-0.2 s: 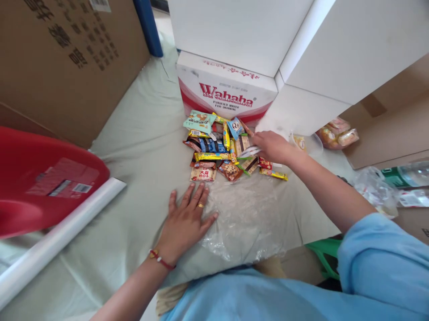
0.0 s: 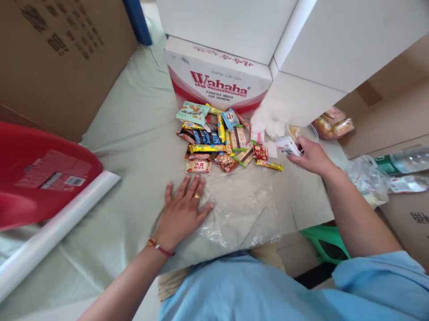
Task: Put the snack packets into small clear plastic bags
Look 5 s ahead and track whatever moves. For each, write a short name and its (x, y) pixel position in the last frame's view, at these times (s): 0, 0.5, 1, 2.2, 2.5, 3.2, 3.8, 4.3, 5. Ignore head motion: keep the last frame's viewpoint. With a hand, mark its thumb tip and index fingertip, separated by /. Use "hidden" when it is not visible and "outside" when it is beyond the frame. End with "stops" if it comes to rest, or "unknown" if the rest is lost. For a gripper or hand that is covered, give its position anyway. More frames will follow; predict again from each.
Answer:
white snack packets: (288, 146) (291, 183) (292, 184) (229, 199) (238, 198) (238, 198) (238, 198) (238, 198) (243, 198)
clear plastic wrap sheet: (238, 210) (238, 210) (238, 210) (238, 210) (238, 210) (235, 200) (234, 192) (238, 196) (237, 192)
left hand: (211, 204)/(206, 181) (211, 204)/(206, 179) (213, 206)/(205, 180) (214, 218)/(206, 184) (202, 234)/(210, 214) (195, 213)/(195, 213) (200, 194)/(185, 181) (217, 206)/(223, 198) (231, 200)/(236, 191)
right hand: (286, 155)/(289, 150) (291, 188)/(292, 178) (293, 193)/(292, 180) (236, 207)/(226, 191) (261, 236)/(255, 218) (265, 192)/(261, 193) (259, 181)/(256, 180) (266, 192)/(261, 186) (238, 180)/(237, 181)

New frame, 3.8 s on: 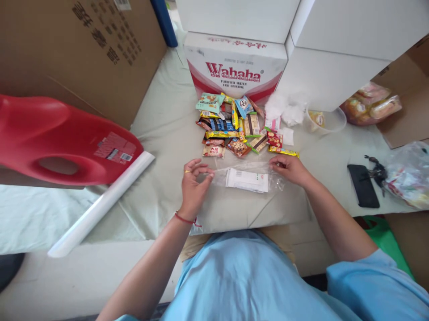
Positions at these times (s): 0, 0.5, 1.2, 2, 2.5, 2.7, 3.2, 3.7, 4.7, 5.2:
clear plastic wrap sheet: (245, 177) (250, 180) (249, 178) (245, 178) (242, 179) (243, 179) (254, 182) (256, 183) (244, 177) (245, 176)
left hand: (213, 173)/(201, 162) (227, 184)/(233, 178) (242, 183)/(247, 175) (239, 182)/(242, 177) (205, 170)/(208, 166) (220, 167)/(213, 162) (244, 186)/(247, 182) (247, 196)/(248, 180) (236, 202)/(241, 181) (230, 191)/(225, 181)
right hand: (270, 167)/(268, 166) (279, 179)/(274, 173) (249, 165)/(248, 165) (243, 169)/(239, 169) (245, 192)/(232, 183) (245, 193)/(231, 183) (245, 199)/(239, 192) (279, 188)/(281, 182) (244, 190)/(242, 178) (250, 179)/(245, 179)

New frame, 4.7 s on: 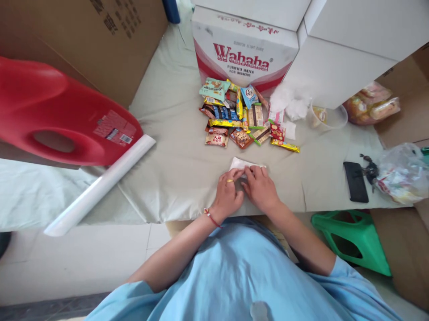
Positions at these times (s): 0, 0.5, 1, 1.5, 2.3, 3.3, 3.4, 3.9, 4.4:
white snack packets: (247, 167) (249, 166) (281, 152) (318, 112) stops
clear plastic wrap sheet: (247, 167) (249, 166) (281, 152) (318, 112) stops
clear plastic wrap sheet: (290, 130) (290, 130) (290, 130) (290, 130) (275, 155) (261, 166) (261, 166) (252, 169) (253, 170)
left hand: (237, 190)/(243, 170) (232, 179)/(228, 170) (233, 181)/(232, 176) (175, 192)/(175, 187) (236, 164)/(236, 170) (245, 157)/(241, 162) (246, 159)/(241, 161) (258, 172)/(253, 170) (242, 151)/(237, 154)
right hand: (245, 180)/(244, 168) (253, 169)/(247, 169) (287, 153)/(283, 152) (321, 111)/(322, 112) (278, 152)/(275, 149) (280, 170)/(283, 168) (281, 170)/(284, 168) (258, 161)/(261, 160) (280, 163)/(280, 160)

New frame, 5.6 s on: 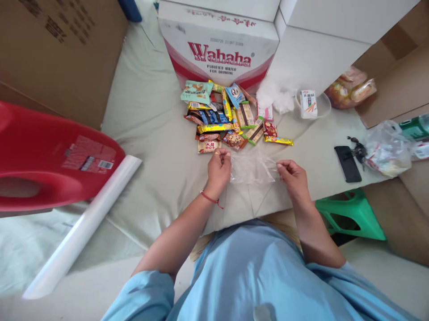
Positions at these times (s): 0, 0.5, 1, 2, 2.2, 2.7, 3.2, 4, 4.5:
clear plastic wrap sheet: (253, 168) (258, 169) (252, 170) (239, 169) (240, 172) (241, 168) (248, 167) (275, 168) (281, 173)
left hand: (229, 153)/(229, 155) (223, 149)/(221, 148) (228, 155)/(229, 145) (213, 146)/(212, 141) (215, 146)/(213, 142) (207, 136)/(209, 138) (235, 179)/(234, 181) (264, 187)/(261, 181) (262, 178)/(259, 177)
right hand: (278, 166)/(277, 166) (301, 171)/(301, 172) (310, 160)/(298, 157) (277, 177)/(269, 176) (283, 171)/(280, 170) (255, 197)/(251, 196) (264, 185)/(262, 187) (293, 179)/(292, 181) (306, 178)/(304, 182)

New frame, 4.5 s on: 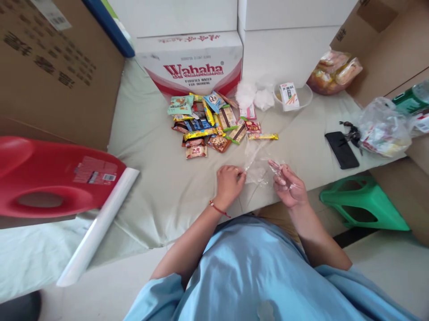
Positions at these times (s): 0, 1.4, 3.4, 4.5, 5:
clear plastic wrap sheet: (262, 168) (239, 184) (226, 184) (235, 185) (235, 183)
left hand: (246, 174)/(244, 174) (213, 180)/(211, 190) (192, 185)/(201, 184) (197, 179)/(197, 173) (209, 183)/(214, 183)
right hand: (283, 168)/(285, 173) (266, 188)/(268, 190) (224, 182)/(213, 176) (226, 215)/(209, 215) (218, 215)/(215, 217)

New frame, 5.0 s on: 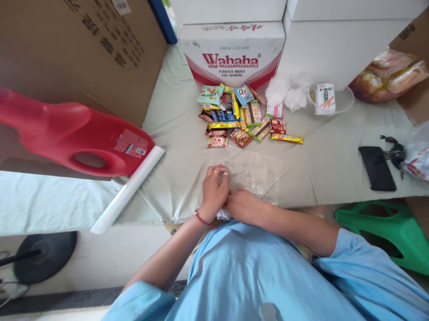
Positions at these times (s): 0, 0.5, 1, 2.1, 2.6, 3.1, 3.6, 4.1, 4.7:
clear plastic wrap sheet: (249, 180) (243, 190) stops
green-edged wafer packets: (257, 121) (257, 121) (257, 121) (253, 110) (262, 124) (258, 128) (245, 173) (238, 178) (242, 180)
left hand: (224, 174)/(229, 175) (227, 187)/(225, 170) stops
right hand: (227, 207)/(224, 208) (268, 196)/(262, 180) (273, 143)/(264, 137) (248, 119)/(255, 105) (259, 123)/(267, 115) (257, 142)/(256, 125) (252, 181)/(242, 166) (242, 187)/(235, 172) (256, 204)/(246, 186)

